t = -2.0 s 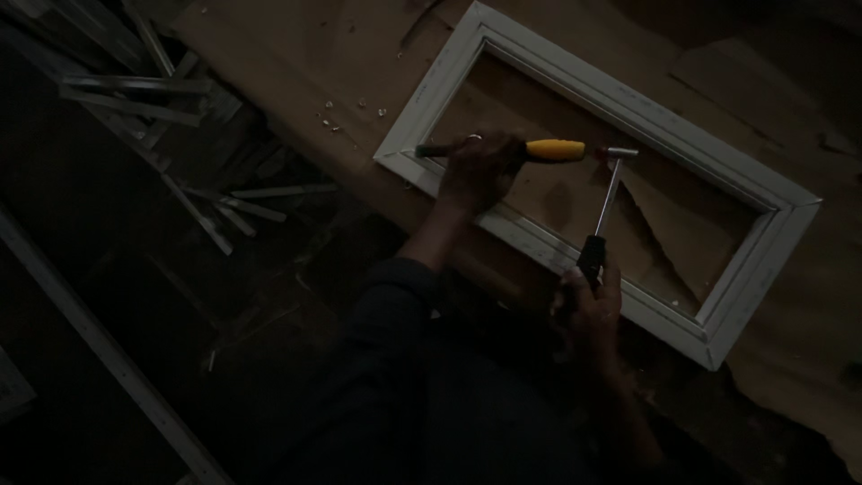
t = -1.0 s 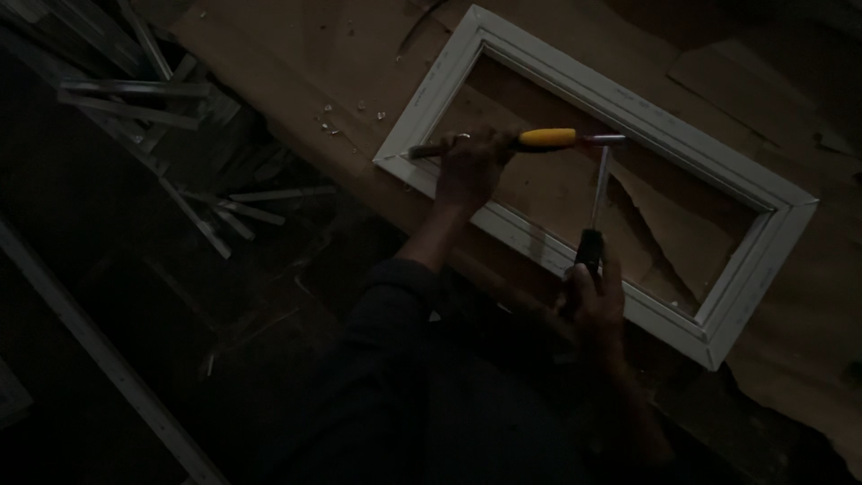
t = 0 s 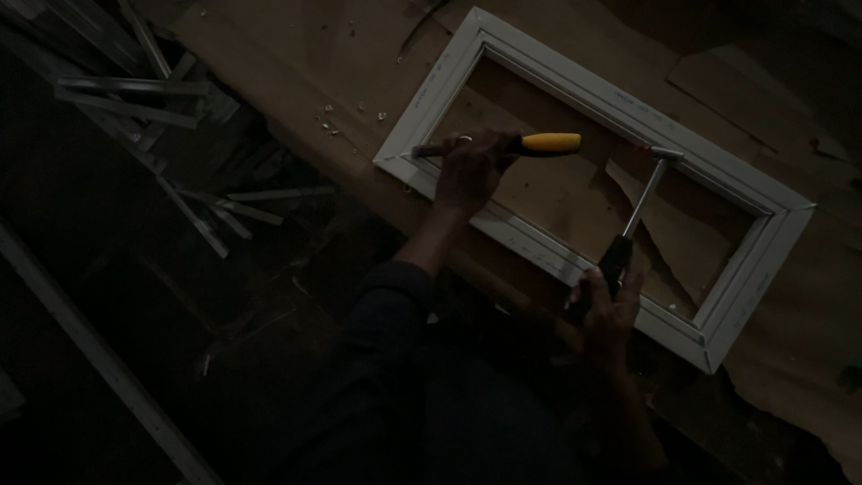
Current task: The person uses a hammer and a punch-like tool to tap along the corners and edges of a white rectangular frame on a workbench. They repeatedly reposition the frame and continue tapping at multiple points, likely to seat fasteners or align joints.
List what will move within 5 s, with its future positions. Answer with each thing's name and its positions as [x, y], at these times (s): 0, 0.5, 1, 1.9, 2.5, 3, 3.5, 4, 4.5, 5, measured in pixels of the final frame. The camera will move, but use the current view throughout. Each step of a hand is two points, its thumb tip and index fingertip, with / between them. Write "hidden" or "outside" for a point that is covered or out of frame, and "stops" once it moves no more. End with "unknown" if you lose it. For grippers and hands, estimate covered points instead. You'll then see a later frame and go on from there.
white rectangular frame: [594, 189] [594, 189] [594, 189] [594, 189] [594, 189] [594, 189] [594, 189] [594, 189] [594, 189] [600, 206]
yellow and black handled chisel: [500, 147] [497, 143] [496, 143] [491, 144] [489, 146] [485, 144] [483, 145] [480, 144] [484, 144] [524, 164]
red-tipped hammer with black grip: [625, 234] [612, 227] [590, 228] [590, 224] [591, 226] [593, 221] [591, 225] [582, 222] [679, 219] [680, 262]
left hand: [512, 153]/[516, 130] [513, 152]/[511, 135] [512, 150]/[505, 132] [506, 148]/[497, 139] [504, 151]/[494, 138] [498, 150]/[486, 139] [499, 148]/[487, 141] [495, 149]/[486, 145] [500, 147]/[493, 139] [535, 170]/[543, 152]
right hand: [589, 267]/[602, 256] [582, 268]/[596, 244] [577, 273]/[597, 240] [574, 270]/[590, 236] [574, 265]/[584, 244] [582, 265]/[598, 232] [571, 263]/[585, 237] [574, 265]/[590, 237] [618, 254]/[638, 249] [633, 285]/[643, 299]

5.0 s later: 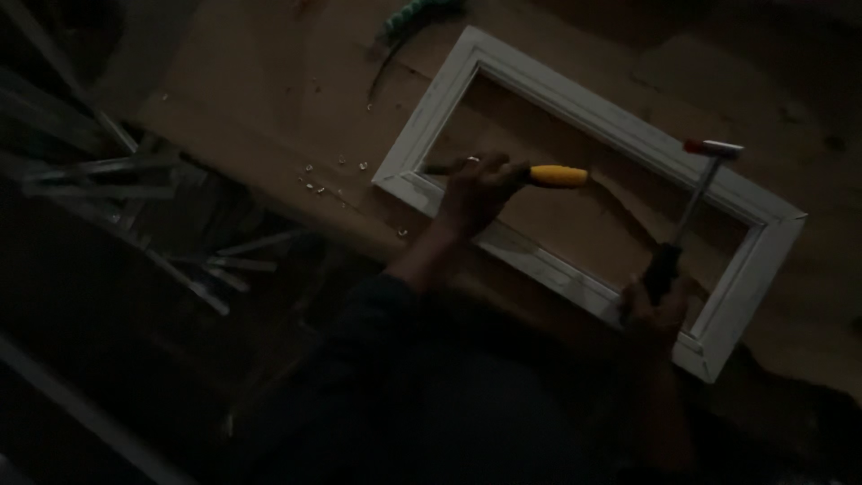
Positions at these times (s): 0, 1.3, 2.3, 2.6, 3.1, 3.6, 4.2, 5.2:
yellow and black handled chisel: [508, 174] [472, 143] [483, 136] [479, 138] [479, 141] [484, 141] [481, 141] [475, 149]
red-tipped hammer with black grip: [676, 238] [661, 252] [600, 209] [588, 214] [592, 220] [586, 217] [594, 214] [594, 220]
left hand: [519, 178]/[524, 160] [485, 151]/[480, 132] [497, 141]/[487, 127] [494, 146]/[486, 129] [495, 148]/[484, 129] [498, 148]/[489, 127] [497, 146]/[485, 126] [500, 162]/[487, 145]
right hand: [635, 269]/[647, 281] [606, 296]/[617, 277] [592, 253]/[588, 268] [570, 258]/[569, 271] [576, 250]/[574, 256] [575, 253]/[575, 253] [581, 252]/[574, 263] [578, 254]/[572, 265]

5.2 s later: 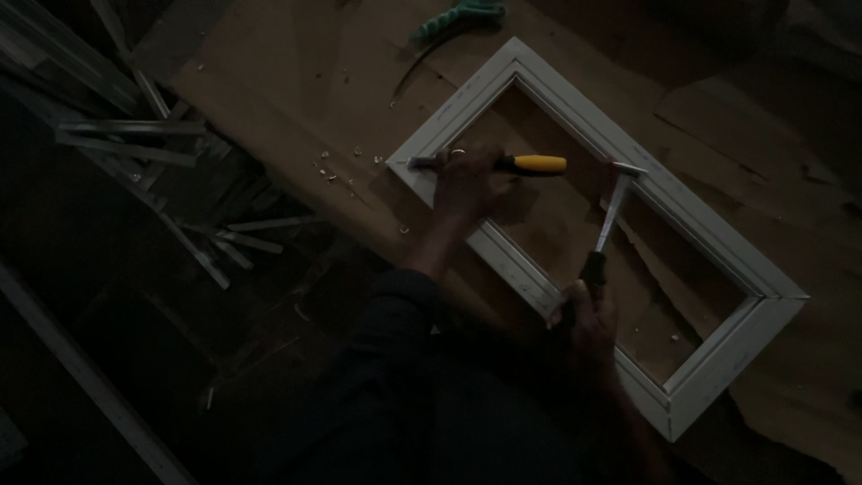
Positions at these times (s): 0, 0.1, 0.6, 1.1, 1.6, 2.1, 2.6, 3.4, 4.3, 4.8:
yellow and black handled chisel: [490, 163] [490, 163] [487, 166] [485, 167] [481, 167] [482, 165] [480, 166] [478, 164] stops
red-tipped hammer with black grip: [598, 251] [590, 249] [581, 250] [584, 251] [584, 257] [593, 257] [572, 254] [572, 252] [592, 258] [569, 248]
left hand: [513, 179]/[503, 161] [519, 182]/[504, 160] [517, 182]/[497, 160] [508, 177]/[491, 161] [513, 181]/[488, 162] [515, 182]/[493, 156] [515, 183]/[487, 160] stops
right hand: [577, 282]/[570, 292] [576, 283]/[568, 291] [568, 284]/[558, 295] [566, 285]/[557, 297] [561, 290]/[557, 295] [564, 289]/[561, 286] [561, 287]/[549, 298] [559, 289]/[558, 292] [566, 286]/[563, 293] [555, 282]/[550, 294]

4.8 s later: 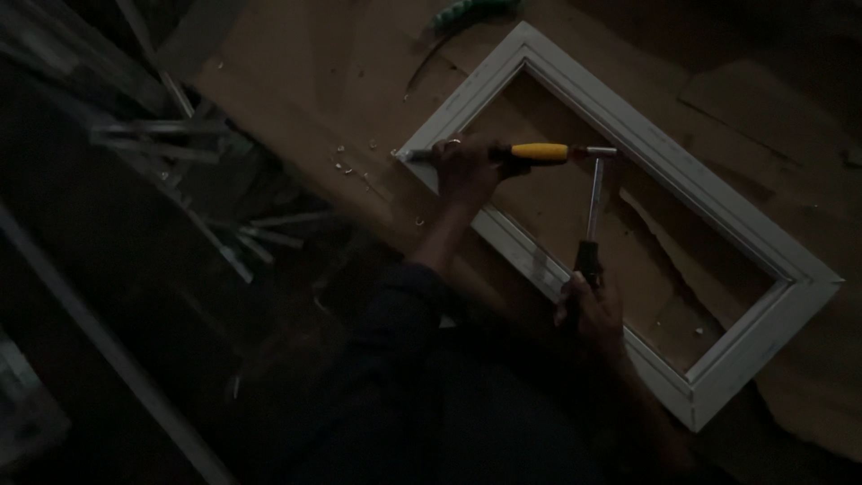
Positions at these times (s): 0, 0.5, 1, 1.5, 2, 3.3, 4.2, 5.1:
red-tipped hammer with black grip: [589, 240] [614, 239] [616, 233] [602, 220] [636, 231] [600, 224] [606, 232] [600, 231]
left hand: [522, 166]/[499, 148] [519, 161]/[501, 142] [510, 156]/[496, 139] [518, 159]/[500, 141] [519, 158]/[502, 139] [517, 157]/[499, 139] [521, 153]/[502, 137] [512, 145]/[500, 127]
right hand: [574, 274]/[569, 286] [586, 275]/[597, 263] [578, 264]/[573, 275] [576, 262]/[577, 270] [598, 262]/[598, 265] [578, 263]/[575, 267] [584, 271]/[588, 265] [579, 269]/[578, 269]

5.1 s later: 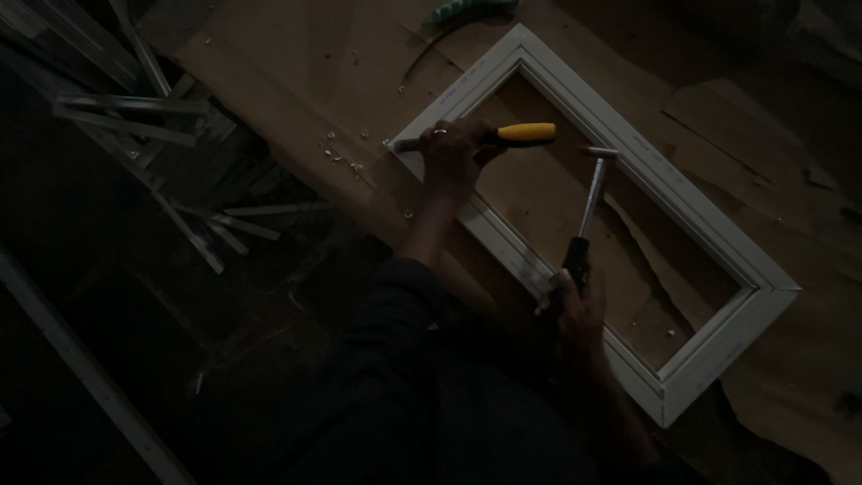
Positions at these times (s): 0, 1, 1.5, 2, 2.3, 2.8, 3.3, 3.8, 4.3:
white rectangular frame: [593, 222] [593, 222] [593, 222] [593, 222] [588, 222] [614, 242] [617, 222] [605, 228] [588, 231]
yellow and black handled chisel: [477, 137] [473, 140] [421, 72] [410, 137] [405, 157] [413, 225] [509, 208] [518, 199] [507, 183]
red-tipped hammer with black grip: [580, 236] [567, 226] [571, 300] [594, 322] [606, 325] [673, 351] [710, 274] [625, 279] [630, 275]
left hand: [500, 147]/[490, 128] [497, 147]/[485, 131] [434, 84]/[424, 82] [423, 157]/[416, 139] [419, 177]/[416, 157] [429, 241]/[412, 224] [517, 216]/[539, 193] [523, 207]/[547, 188] [510, 196]/[526, 173]
right hand: [559, 271]/[558, 272] [547, 277]/[547, 288] [522, 327]/[545, 310] [540, 336]/[566, 331] [558, 338]/[582, 337] [612, 353]/[649, 353] [640, 309]/[662, 300] [610, 308]/[621, 300] [597, 312]/[621, 294]

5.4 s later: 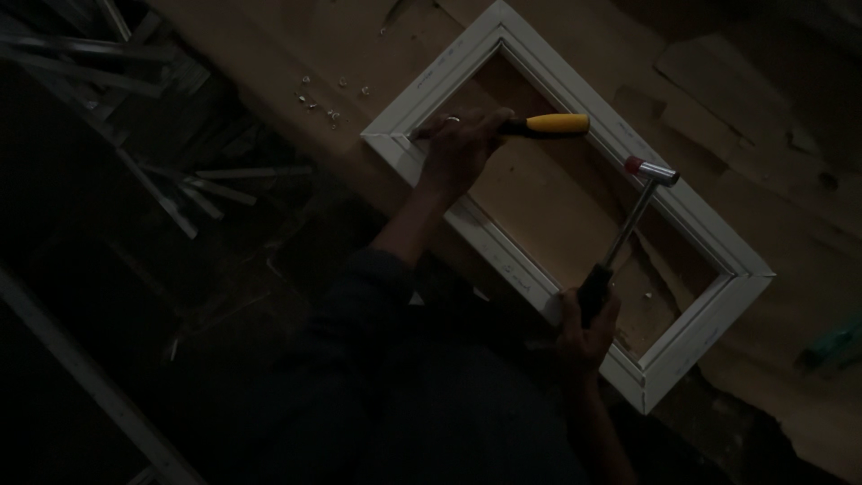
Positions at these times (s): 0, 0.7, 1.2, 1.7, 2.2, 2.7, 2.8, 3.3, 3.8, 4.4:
yellow and black handled chisel: [502, 128] [504, 127] [502, 127] [498, 122] [491, 120] [495, 123] [493, 122] [489, 121] [480, 115] [476, 107]
red-tipped hammer with black grip: [609, 259] [604, 260] [605, 259] [606, 249] [673, 200] [597, 199] [612, 201] [585, 205] [612, 201] [589, 178]
left hand: [501, 137]/[508, 111] [498, 140]/[510, 102] [498, 137]/[509, 99] [480, 137]/[490, 111] [479, 136]/[486, 112] [475, 146]/[477, 135] [474, 147]/[477, 133] [473, 147]/[473, 134] [475, 133]/[472, 119] [470, 129]/[466, 113]
right hand: [569, 295]/[591, 280] [568, 296]/[583, 285] [566, 299]/[586, 282] [578, 284]/[564, 289] [627, 236]/[631, 225] [593, 231]/[606, 207] [592, 230]/[599, 210] [580, 238]/[598, 225] [578, 230]/[584, 219] [566, 215]/[582, 186]

